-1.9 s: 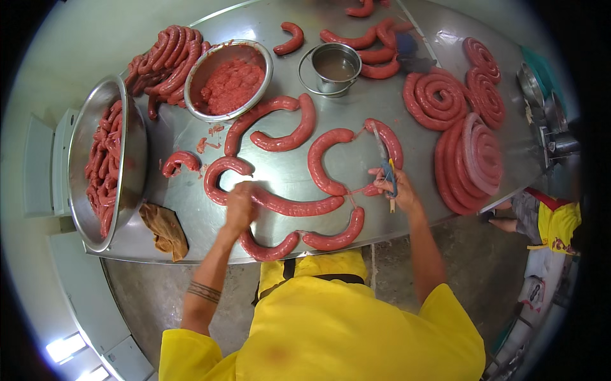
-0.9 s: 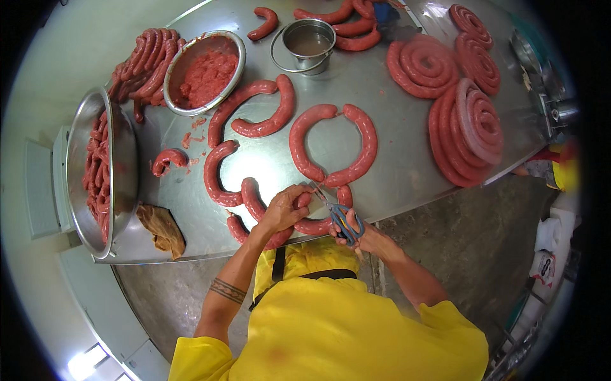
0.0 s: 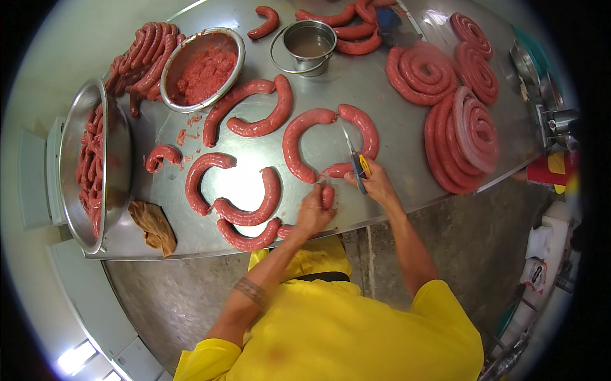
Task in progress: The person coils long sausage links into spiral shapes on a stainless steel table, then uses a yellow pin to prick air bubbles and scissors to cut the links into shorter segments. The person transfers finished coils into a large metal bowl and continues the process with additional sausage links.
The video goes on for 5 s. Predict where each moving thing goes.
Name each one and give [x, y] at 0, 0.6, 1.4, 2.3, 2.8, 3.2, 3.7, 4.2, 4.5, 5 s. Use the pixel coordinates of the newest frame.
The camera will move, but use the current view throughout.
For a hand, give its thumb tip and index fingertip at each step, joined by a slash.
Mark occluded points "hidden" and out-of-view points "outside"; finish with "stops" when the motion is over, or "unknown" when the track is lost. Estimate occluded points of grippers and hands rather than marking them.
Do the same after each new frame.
blue-handled scissors: [356, 164] [313, 217] [397, 139] stops
yellow pin with twine: [366, 169] [323, 233] [379, 135] [309, 119] [232, 210] [251, 196] [319, 155] [326, 156] [325, 156] [321, 101]
red sausage link: [256, 213] [256, 213] [256, 213] [256, 213] [194, 189] [160, 195] [18, 231] [46, 193] [75, 200] hidden
red sausage link: [324, 201] [268, 205] [289, 235] [289, 235] hidden hidden hidden hidden hidden hidden
red sausage link: [291, 140] [291, 140] [291, 140] [277, 151] hidden hidden hidden hidden hidden hidden
red sausage link: [369, 140] [369, 140] [369, 140] [321, 174] [185, 183] hidden hidden hidden hidden hidden
red sausage link: [247, 243] [247, 243] [204, 242] [189, 247] hidden hidden hidden hidden hidden hidden
left hand: [332, 208]/[325, 182] [274, 218]/[273, 196] [243, 240]/[234, 220] [229, 211]/[228, 201] [208, 184]/[207, 174] [145, 182]/[166, 177] [14, 184]/[32, 180] [23, 181]/[32, 185] [69, 202]/[77, 202] [88, 217]/[87, 213]
right hand: [345, 172]/[352, 162] [332, 207]/[313, 234] [377, 143]/[378, 128] [294, 126]/[305, 134] [227, 212]/[222, 200] [247, 202]/[238, 193] [319, 162]/[321, 159] [324, 161]/[327, 159] [323, 162]/[328, 162] [312, 111]/[320, 107]

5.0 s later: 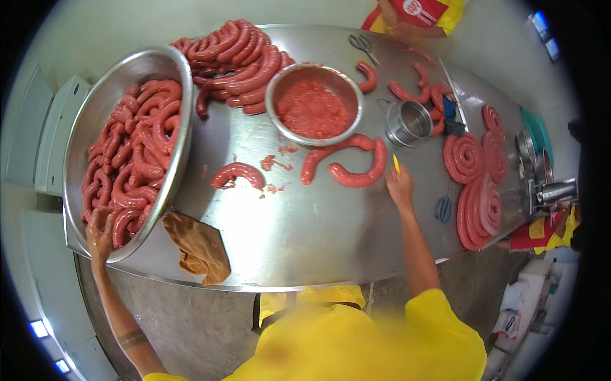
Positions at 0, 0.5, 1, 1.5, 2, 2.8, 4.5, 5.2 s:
yellow pin with twine: [397, 167] [373, 187] [362, 214] [372, 212] [374, 216] [438, 214] [428, 185] [431, 186]
brown cloth: [198, 248] [198, 248] [198, 248] [198, 248] [198, 248] [276, 244] hidden hidden
pair of red sausage links: [347, 159] [340, 179] [260, 222] [69, 142] [101, 175] hidden hidden hidden
left hand: [113, 213]/[111, 207] [348, 166]/[345, 172] [261, 184]/[251, 181] [46, 95]/[45, 110] [118, 203]/[118, 197] [304, 268]/[289, 246] [374, 111]/[372, 109] [486, 200]/[493, 188]
right hand: [389, 173]/[394, 172] [355, 203]/[364, 186] [357, 221]/[363, 218] [366, 218]/[372, 218] [368, 221]/[374, 223] [428, 212]/[436, 203] [429, 207]/[427, 202] [495, 221]/[493, 223]

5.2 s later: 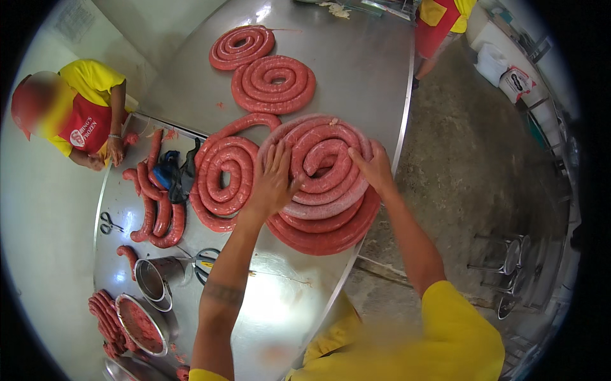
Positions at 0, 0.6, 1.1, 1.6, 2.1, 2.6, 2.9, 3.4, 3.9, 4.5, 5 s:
pale pink sausage coil: [317, 166] [317, 167] [304, 199] [190, 351] [235, 350] [230, 335] [219, 336] [226, 327] [220, 340] [206, 345] [206, 335]
left hand: [300, 173]/[289, 147] [301, 119]/[304, 114] [290, 208]/[288, 161] [200, 365]/[165, 332] [237, 351]/[222, 348] [236, 342]/[221, 336] [207, 353]/[209, 347] [222, 340]/[224, 341] [228, 364]/[227, 354] [251, 371]/[257, 371] outside
right hand: [354, 149]/[359, 144] [369, 163]/[361, 148] [341, 203]/[340, 179] [222, 345]/[208, 329] [269, 350]/[244, 334] [271, 357]/[241, 348] [201, 331]/[191, 324] [161, 262]/[167, 256] [265, 353]/[245, 346] [245, 365]/[253, 369] [218, 346]/[219, 349]

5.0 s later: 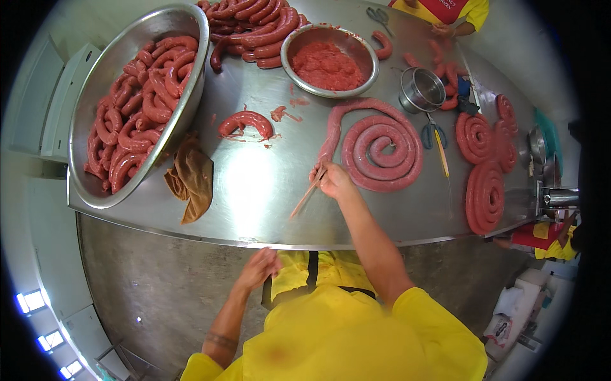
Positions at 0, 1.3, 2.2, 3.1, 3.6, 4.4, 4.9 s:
yellow pin with twine: [442, 153] [442, 153] [442, 153] [442, 153] [437, 145] [456, 171] [456, 171]
pale pink sausage coil: [378, 147] [371, 149] [371, 150] [369, 151] [361, 156] [362, 157] [367, 155]
left hand: [268, 251]/[274, 260] [338, 160]/[339, 182] [327, 183]/[340, 191] [316, 176]/[324, 178] [312, 199]/[306, 206] [303, 203]/[308, 196] [309, 196]/[322, 187]
right hand: [320, 160]/[317, 162] [355, 234]/[356, 239] [349, 238]/[350, 243] [343, 244]/[342, 245] [434, 154]/[443, 150] [429, 132]/[447, 129] [424, 136]/[437, 135]

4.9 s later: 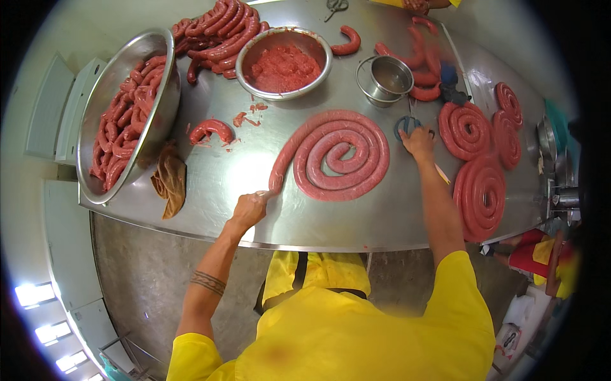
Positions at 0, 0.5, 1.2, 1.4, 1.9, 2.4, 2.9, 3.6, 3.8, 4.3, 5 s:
blue-handled scissors: [409, 125] [420, 140] [271, 225] [292, 225] [424, 144] [414, 120] stops
left hand: [266, 196]/[278, 187] [260, 196]/[264, 203] [244, 204]/[245, 210] [246, 173]/[248, 180] [252, 158]/[248, 157] [284, 199]/[282, 200] [281, 218]/[280, 222] [275, 221]/[285, 223] [292, 209]/[309, 213] [275, 189]/[284, 191] [281, 217]/[280, 218]
right hand: [403, 132]/[420, 130] [416, 154]/[419, 151] [276, 228]/[284, 241] [298, 232]/[302, 245] [421, 143]/[431, 149] [334, 187]/[333, 189] [283, 213]/[277, 221] [288, 220]/[284, 226] [289, 216]/[288, 214] [277, 207]/[279, 208] [381, 75]/[382, 73]

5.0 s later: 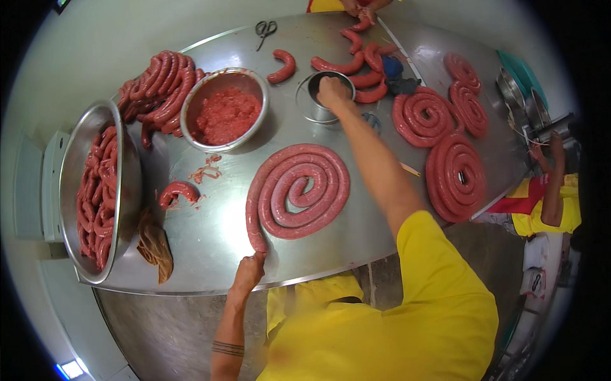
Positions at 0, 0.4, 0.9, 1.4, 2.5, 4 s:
yellow pin with twine: [410, 170] [410, 170] [316, 222] [226, 192] [199, 257] [337, 256]
pale pink sausage coil: [300, 191] [300, 189] [294, 192] [289, 196] stops
left hand: [264, 257]/[263, 257] [256, 240]/[261, 248] [252, 249]/[257, 251] [254, 253]/[262, 258] [229, 246]/[234, 246] [222, 251]/[232, 252]
right hand: [322, 91]/[323, 88] [347, 181]/[344, 169] [326, 232]/[321, 228] [226, 181]/[231, 185] [207, 259]/[208, 252] [338, 247]/[333, 240]

